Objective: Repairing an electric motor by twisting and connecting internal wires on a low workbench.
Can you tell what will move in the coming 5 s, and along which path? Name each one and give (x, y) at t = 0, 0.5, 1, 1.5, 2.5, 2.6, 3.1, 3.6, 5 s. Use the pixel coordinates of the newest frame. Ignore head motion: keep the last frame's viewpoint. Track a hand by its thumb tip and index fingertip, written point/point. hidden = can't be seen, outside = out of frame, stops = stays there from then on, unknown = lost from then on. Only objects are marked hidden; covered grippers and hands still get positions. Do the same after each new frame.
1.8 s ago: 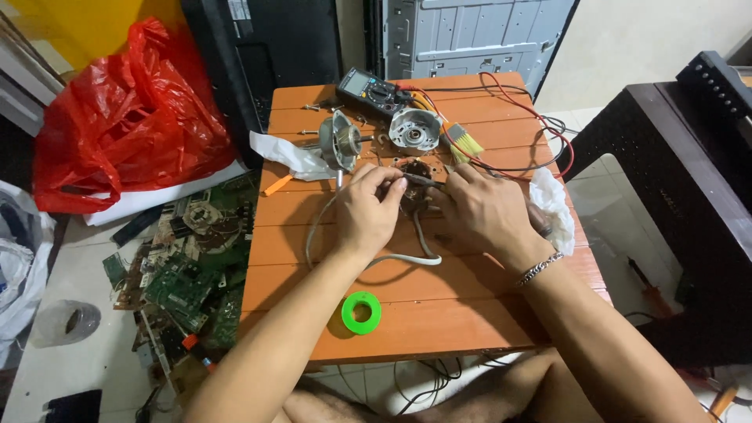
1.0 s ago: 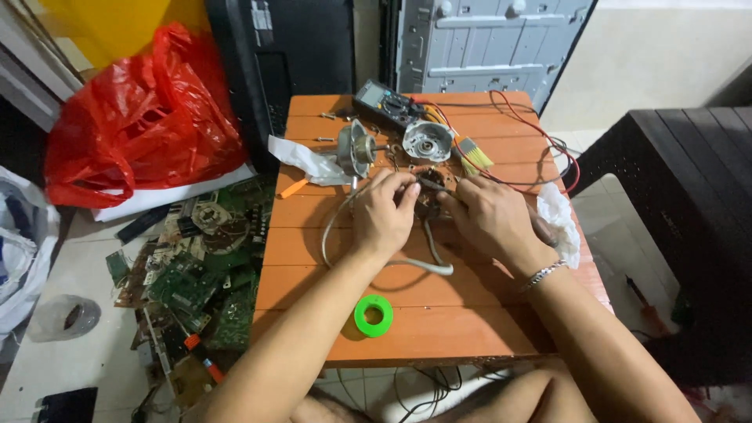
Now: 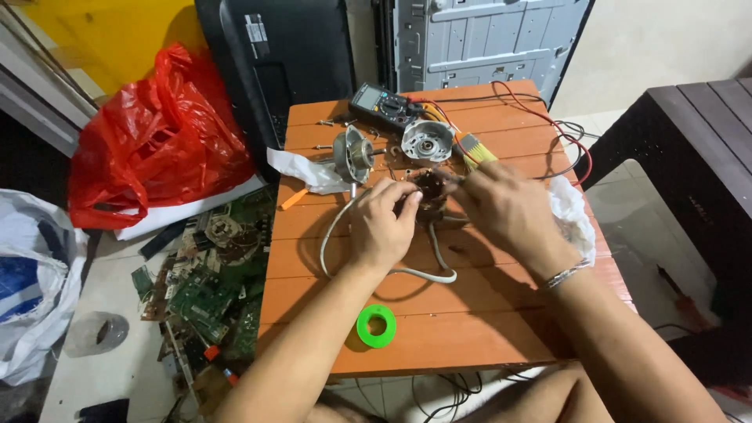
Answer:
yellow-handled pliers: (456, 180) (457, 186) (468, 182) (436, 184) (467, 164) (467, 163) (437, 180) (466, 171) (443, 201)
right hand: (455, 188)/(475, 197) (452, 195)/(477, 202) (458, 188)/(472, 190) (428, 195)/(431, 183) (456, 175)/(456, 176) (448, 184)/(460, 175) (428, 198)/(441, 183) (458, 185)/(472, 191) (443, 215)/(464, 217)

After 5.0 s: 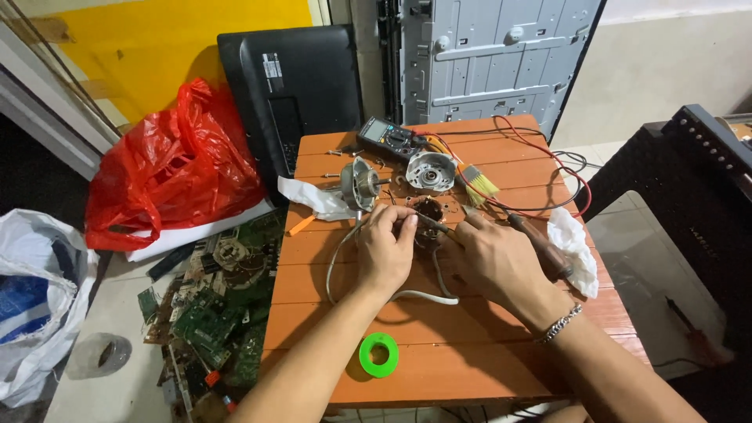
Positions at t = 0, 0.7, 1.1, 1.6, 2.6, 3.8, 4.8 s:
yellow-handled pliers: (447, 231) (467, 204) (448, 226) (448, 225) (464, 214) (446, 229) (444, 228)
right hand: (446, 245)/(467, 247) (467, 215)/(486, 224) (450, 238)/(471, 241) (448, 237)/(470, 239) (461, 222)/(478, 232) (444, 241)/(463, 242) (444, 242)/(466, 244)

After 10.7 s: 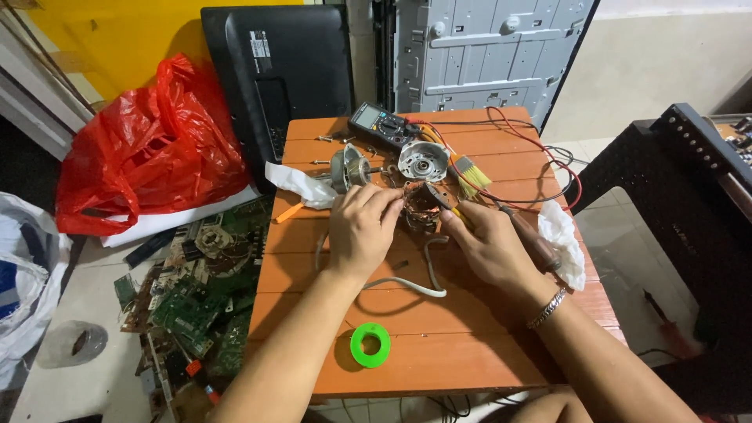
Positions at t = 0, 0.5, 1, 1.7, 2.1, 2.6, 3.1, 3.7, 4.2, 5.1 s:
yellow-handled pliers: (451, 208) (457, 203) (434, 184) (420, 187) (443, 179) (440, 183) (412, 194) (416, 201) (448, 175) (437, 191)
left hand: (402, 201)/(401, 195) (398, 199)/(404, 193) (392, 196)/(398, 194) (397, 204)/(392, 208) (404, 202)/(401, 197) (412, 207)/(402, 201) (410, 207)/(404, 208) stops
right hand: (445, 218)/(455, 236) (450, 215)/(454, 217) (422, 207)/(437, 189) (404, 207)/(423, 190) (419, 189)/(433, 186) (428, 193)/(430, 186) (414, 202)/(407, 192) (414, 204)/(415, 197) (434, 180)/(445, 175) (426, 197)/(438, 198)

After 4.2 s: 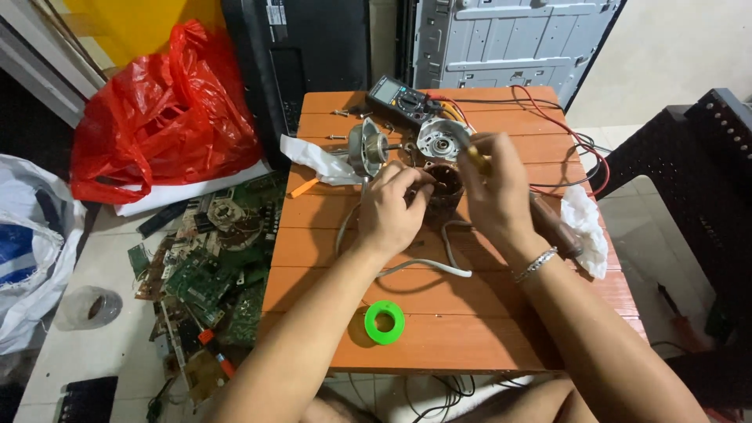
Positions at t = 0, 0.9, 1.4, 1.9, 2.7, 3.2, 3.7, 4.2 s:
yellow-handled pliers: (472, 153) (459, 169) (444, 177) (476, 154) (444, 169) (435, 181) (434, 180) (439, 177)
right hand: (457, 157)/(469, 152) (448, 174)/(460, 176) (440, 187)/(441, 177) (464, 162)/(469, 167) (444, 182)/(444, 172) (433, 192)/(438, 181) stops

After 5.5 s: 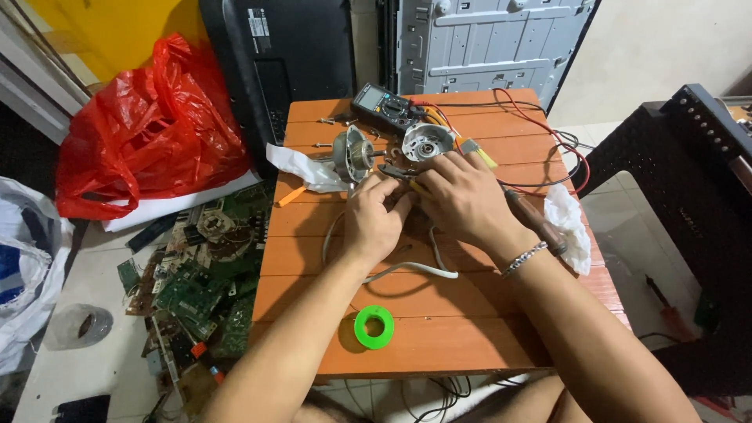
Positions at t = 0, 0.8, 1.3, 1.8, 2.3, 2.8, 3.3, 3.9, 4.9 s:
yellow-handled pliers: (411, 180) (445, 162) (443, 190) (444, 190) (456, 180) (469, 169) (448, 190) (446, 186) (474, 172)
right hand: (417, 186)/(423, 179) (437, 164)/(440, 162) (449, 198)/(466, 203) (438, 196)/(470, 203) (517, 145)/(528, 168) (457, 179)/(479, 180) (448, 201)/(469, 203) (445, 195)/(474, 199) (460, 174)/(483, 186)

